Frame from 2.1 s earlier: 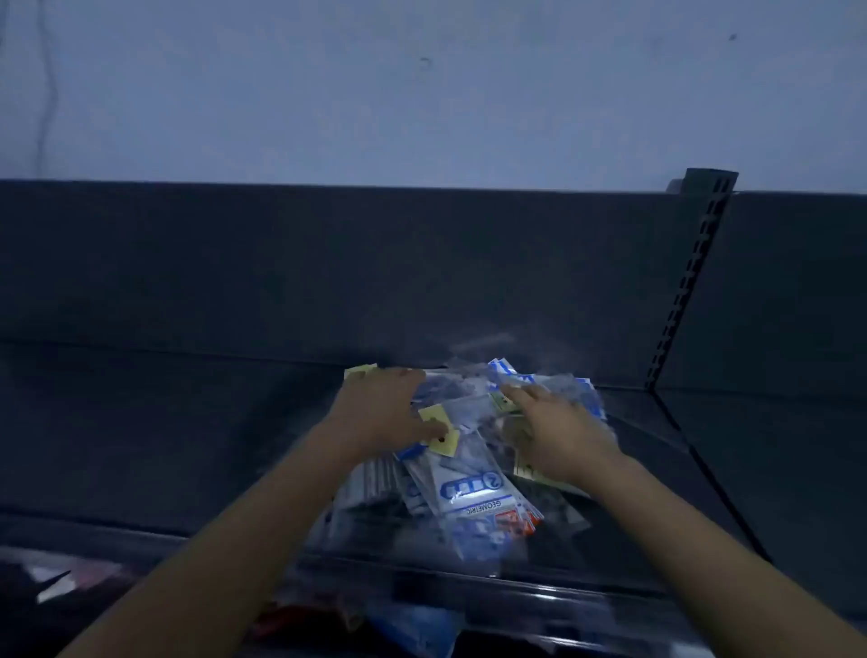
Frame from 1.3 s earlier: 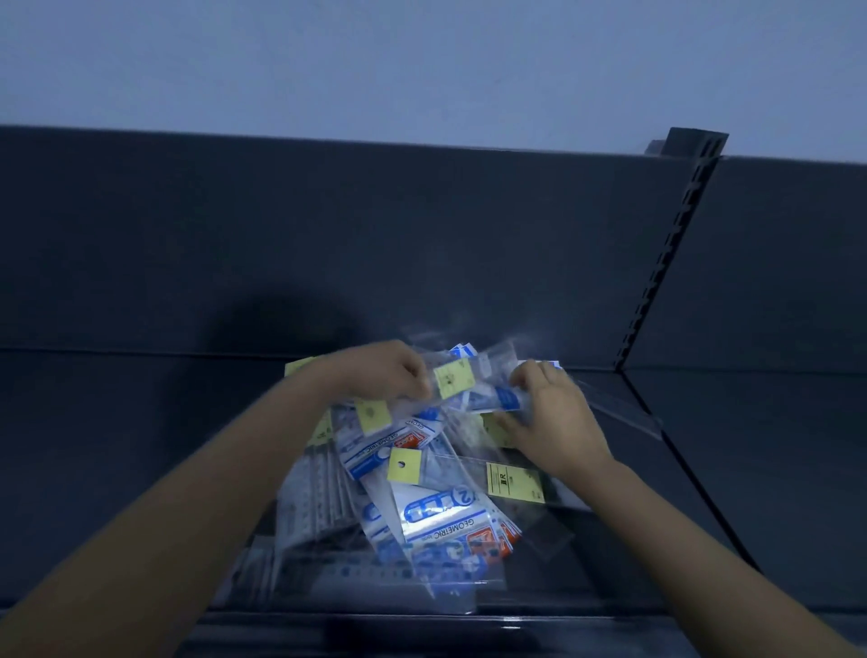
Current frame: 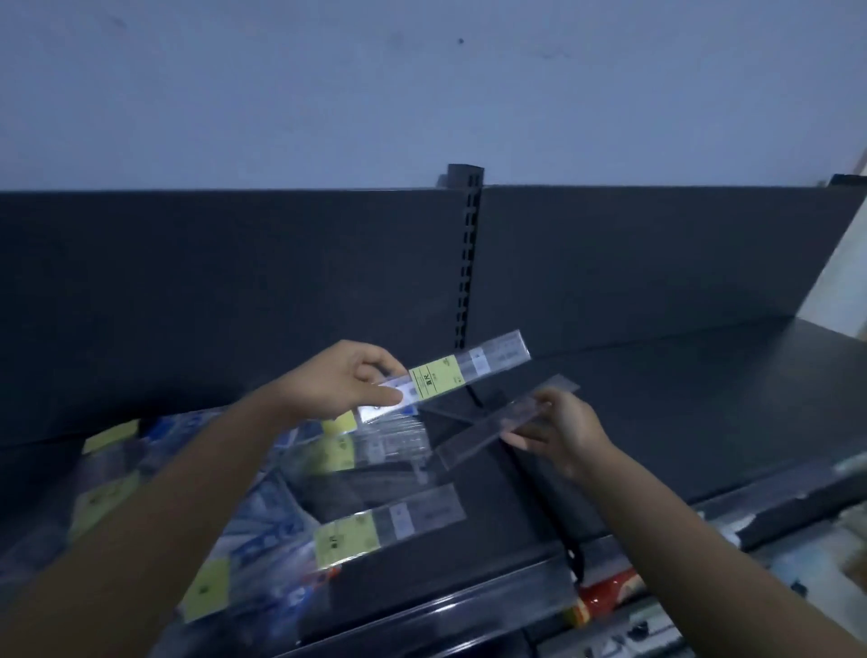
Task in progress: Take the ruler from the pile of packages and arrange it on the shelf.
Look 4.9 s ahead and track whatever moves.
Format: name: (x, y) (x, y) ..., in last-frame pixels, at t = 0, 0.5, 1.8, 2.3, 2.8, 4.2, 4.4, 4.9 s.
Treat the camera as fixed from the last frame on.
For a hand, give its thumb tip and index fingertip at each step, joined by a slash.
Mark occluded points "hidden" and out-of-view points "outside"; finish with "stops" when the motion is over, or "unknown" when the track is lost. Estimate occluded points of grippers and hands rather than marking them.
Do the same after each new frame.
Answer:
ruler in sleeve with yellow labels: (428, 381) (558, 416) (643, 355) (655, 353) stops
clear ruler in plain sleeve: (504, 423) (663, 436) (715, 384) (654, 370) (559, 378) (545, 368) stops
clear ruler in plain sleeve: hidden hidden hidden hidden hidden hidden (353, 417) (367, 440)
left hand: (401, 392)/(405, 381) (577, 421)/(574, 411) (695, 353)/(678, 343) (650, 374)/(647, 368) (559, 378)/(546, 371) (286, 434)/(286, 396) (282, 427)/(267, 397) (238, 362)/(245, 375)
right hand: (529, 398)/(519, 403) (707, 409)/(708, 395) (761, 358)/(755, 351) (689, 356)/(690, 350) (591, 364)/(586, 364) (350, 409)/(362, 408) (359, 417)/(365, 412) (357, 438)/(377, 453)

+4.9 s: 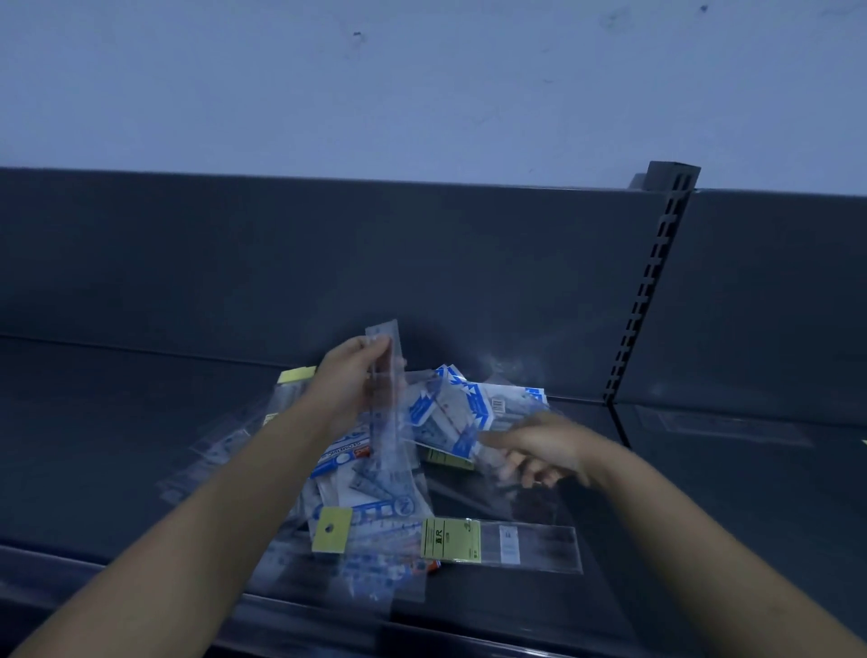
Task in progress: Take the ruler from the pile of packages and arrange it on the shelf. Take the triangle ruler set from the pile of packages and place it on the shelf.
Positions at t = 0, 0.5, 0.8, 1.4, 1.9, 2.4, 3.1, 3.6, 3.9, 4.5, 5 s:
clear ruler in plain sleeve: (389, 400) (475, 420) (593, 444) (742, 430) (765, 426) hidden hidden hidden hidden hidden hidden
clear ruler in plain sleeve: (485, 445) (563, 444) (701, 489) (807, 481) (772, 447) (730, 437) (719, 432) stops
blue and white triangle ruler pack: (447, 412) (447, 412) (447, 412) (447, 412) (447, 412) (447, 412) (447, 412) (435, 416) (443, 425) (600, 467) outside
left hand: (387, 339)/(390, 353) (493, 403)/(495, 406) (612, 433)/(625, 433) (751, 428)/(756, 425) (753, 451)/(754, 443) (697, 421)/(684, 408) (493, 409)/(458, 388) (404, 427)/(400, 387) (420, 428)/(426, 387) (560, 442)/(550, 436) outside
right hand: (476, 441)/(492, 462) (557, 459)/(560, 447) (686, 503)/(707, 487) (826, 473)/(827, 472) (846, 449)/(858, 448) (812, 456)/(800, 450) (551, 436)/(557, 396) (462, 438)/(488, 408) (458, 426)/(466, 426) (657, 493)/(653, 469) outside

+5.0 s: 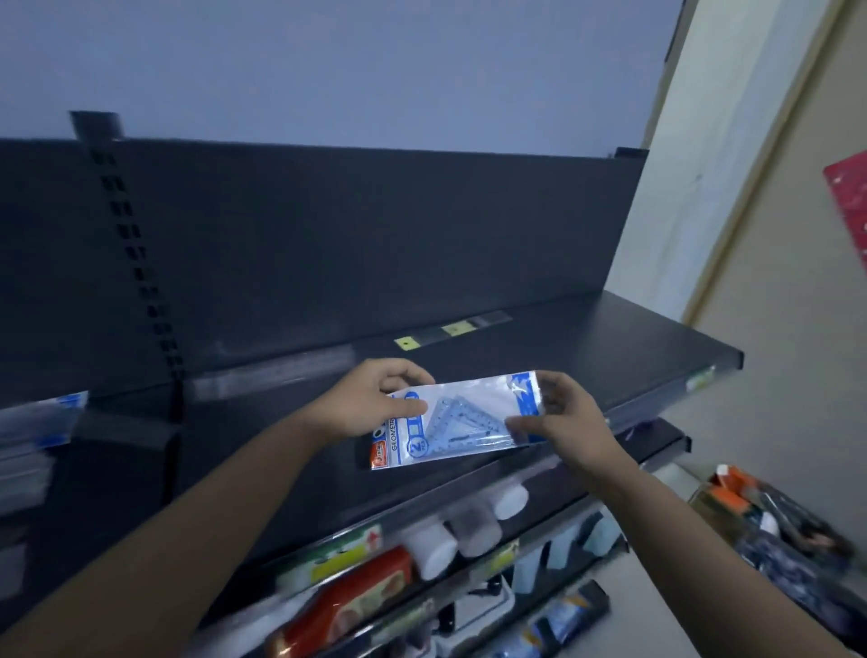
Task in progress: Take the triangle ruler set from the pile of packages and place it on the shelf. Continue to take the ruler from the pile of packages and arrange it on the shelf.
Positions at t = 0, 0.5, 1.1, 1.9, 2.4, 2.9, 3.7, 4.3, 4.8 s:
blue and white triangle ruler pack: (457, 421) (596, 356) (584, 310) (588, 300) (574, 302) stops
left hand: (423, 410)/(430, 393) (562, 338)/(577, 335) (596, 313)/(582, 314) (607, 307)/(577, 290) (476, 376)/(424, 357) outside outside outside outside
right hand: (507, 426)/(521, 383) (626, 354)/(639, 321) (610, 304)/(604, 299) (607, 307)/(592, 292) (509, 341)/(480, 307) (124, 512)/(106, 445) outside outside outside

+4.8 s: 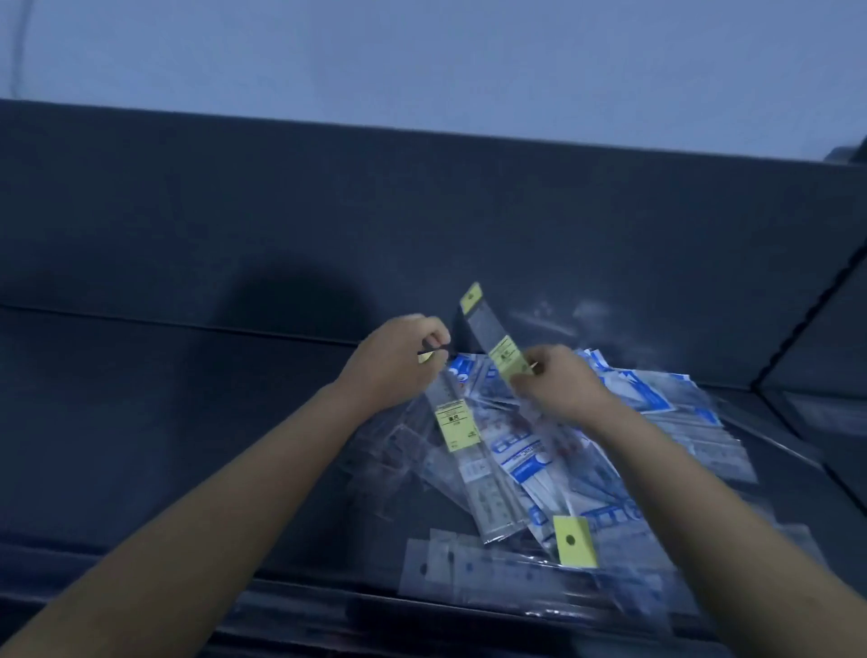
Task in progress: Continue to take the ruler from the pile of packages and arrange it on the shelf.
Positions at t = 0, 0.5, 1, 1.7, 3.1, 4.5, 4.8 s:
ruler in sleeve with yellow labels: (515, 366) (653, 406) (716, 451) outside outside outside outside
clear ruler in plain sleeve: hidden (542, 364) (673, 391) outside outside outside outside
left hand: (441, 351)/(444, 347) (533, 387)/(525, 376) (673, 422)/(684, 414) outside outside outside outside
right hand: (520, 376)/(515, 383) (663, 421)/(658, 382) (723, 476)/(719, 441) outside outside outside outside

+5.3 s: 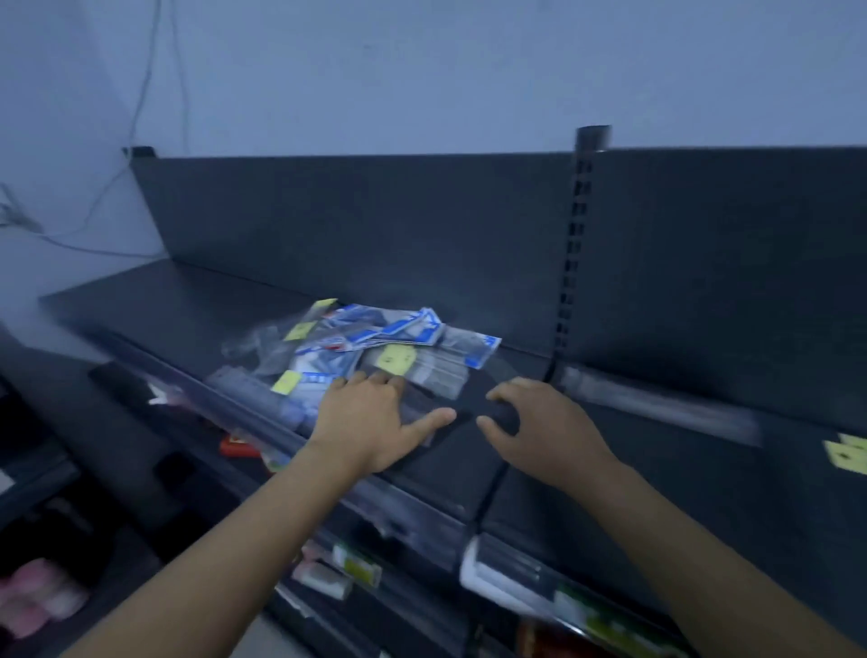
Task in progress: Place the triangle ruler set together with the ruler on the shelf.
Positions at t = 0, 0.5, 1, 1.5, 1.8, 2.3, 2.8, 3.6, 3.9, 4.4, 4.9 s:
blue and white triangle ruler pack: (322, 369) (322, 369) (308, 367) (271, 314) (287, 322) (353, 305) (387, 326) (546, 359) (716, 458) (847, 419) outside
ruler in sleeve with yellow labels: (397, 360) (397, 360) (397, 360) (397, 360) (397, 360) (405, 366) (410, 375) (606, 456) outside outside outside
left hand: (454, 413)/(401, 390) (300, 369)/(279, 367) (312, 347)/(291, 346) (282, 300)/(284, 306) (294, 307)/(296, 296) (355, 292)/(365, 287) (397, 316)/(403, 307) (566, 346)/(570, 346) (719, 432)/(724, 437) (828, 383)/(839, 393) outside
right hand: (476, 410)/(483, 388) (326, 366)/(341, 378) (318, 352)/(331, 347) (352, 332)/(352, 328) (395, 364)/(407, 349) (411, 376)/(422, 364) (419, 385)/(430, 371) (674, 485)/(663, 471) outside outside outside

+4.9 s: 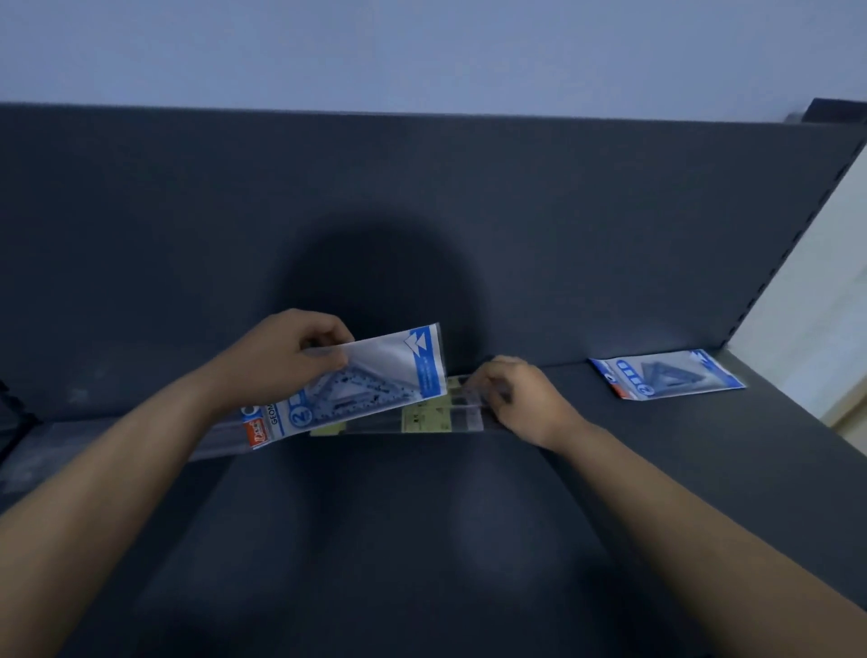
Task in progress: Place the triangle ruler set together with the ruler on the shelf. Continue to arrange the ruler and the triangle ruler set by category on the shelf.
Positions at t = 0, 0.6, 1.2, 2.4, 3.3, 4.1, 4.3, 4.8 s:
blue and white triangle ruler pack: (347, 385) (727, 407) (738, 381) (690, 389) hidden hidden hidden hidden
ruler in sleeve with yellow labels: (420, 417) (404, 418) (404, 418) (443, 414) hidden hidden hidden outside
left hand: (347, 354)/(355, 361) (687, 383)/(681, 374) (696, 395)/(656, 354) (435, 418)/(406, 396) outside outside outside outside
right hand: (498, 392)/(469, 392) (716, 391)/(719, 376) (718, 376)/(712, 332) (471, 403)/(472, 383) outside outside outside outside

